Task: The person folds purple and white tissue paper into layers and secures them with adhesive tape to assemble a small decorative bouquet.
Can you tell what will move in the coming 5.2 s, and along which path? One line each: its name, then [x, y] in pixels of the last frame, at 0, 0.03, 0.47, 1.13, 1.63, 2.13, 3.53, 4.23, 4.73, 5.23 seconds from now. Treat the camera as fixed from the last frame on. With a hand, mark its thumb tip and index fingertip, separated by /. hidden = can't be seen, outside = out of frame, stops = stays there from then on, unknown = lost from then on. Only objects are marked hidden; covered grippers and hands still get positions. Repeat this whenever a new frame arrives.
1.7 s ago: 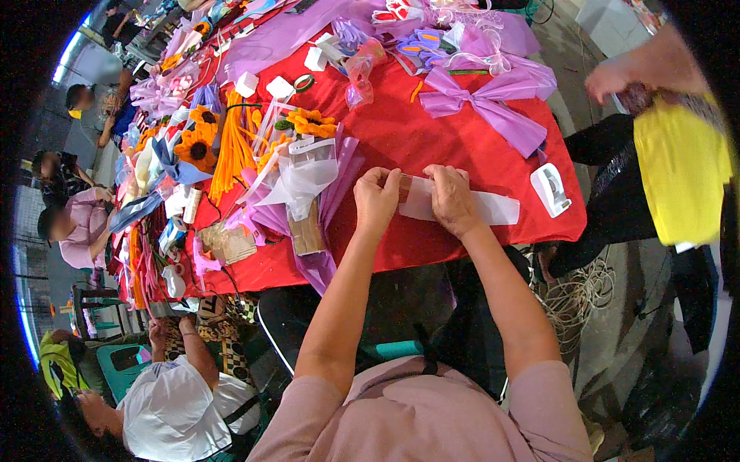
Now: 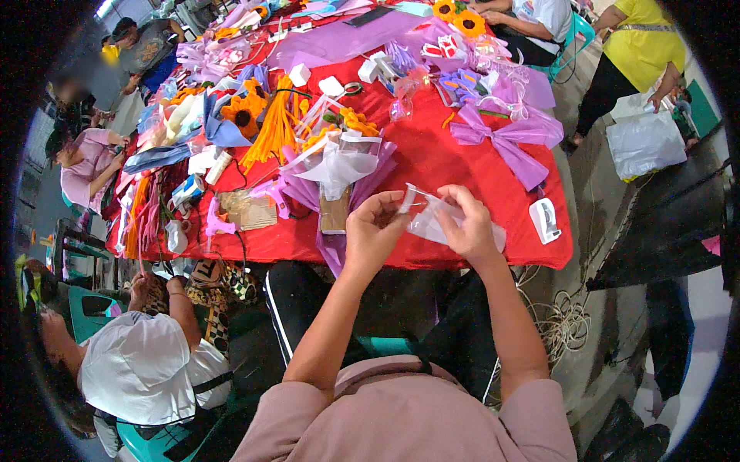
folded white tissue paper strip: [445, 224] [439, 226] [390, 339] [360, 387] [357, 388] [359, 378] [341, 343] [384, 323] [436, 229] [436, 219]
left hand: [408, 215]/[403, 195] [408, 220]/[404, 198] [373, 336]/[348, 278] [343, 371]/[308, 331] [348, 384]/[310, 343] [350, 379]/[310, 335] [371, 330]/[355, 286] [366, 359]/[381, 323] [405, 245]/[403, 244] [416, 218]/[406, 191]
right hand: [436, 210]/[441, 197] [435, 216]/[441, 203] [403, 313]/[408, 297] [381, 371]/[393, 355] [389, 380]/[393, 365] [393, 374]/[400, 359] [369, 356]/[362, 344] [451, 229]/[452, 232] [487, 195]/[488, 195] [484, 199]/[485, 200]

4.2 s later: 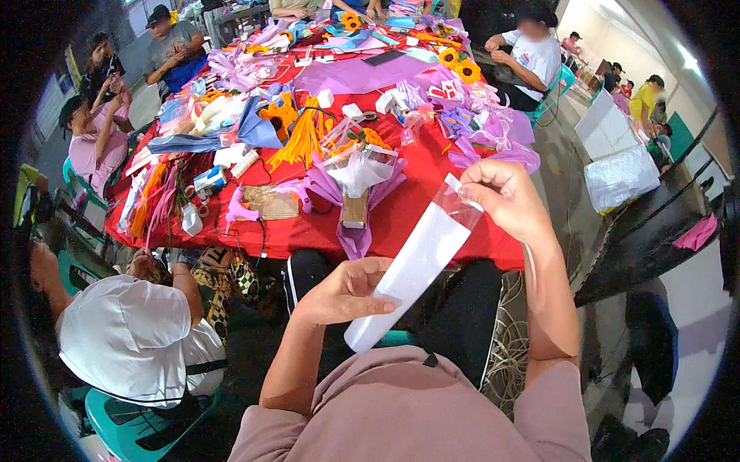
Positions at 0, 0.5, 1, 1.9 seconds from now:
folded white tissue paper strip: [414, 264] [434, 232] stops
left hand: [397, 300]/[408, 271] [410, 241]/[407, 243] [418, 223]/[410, 200] [454, 251]/[431, 215]
right hand: [462, 191]/[463, 193] [475, 207]/[476, 208] [472, 214]/[472, 215] [474, 213]/[475, 216]

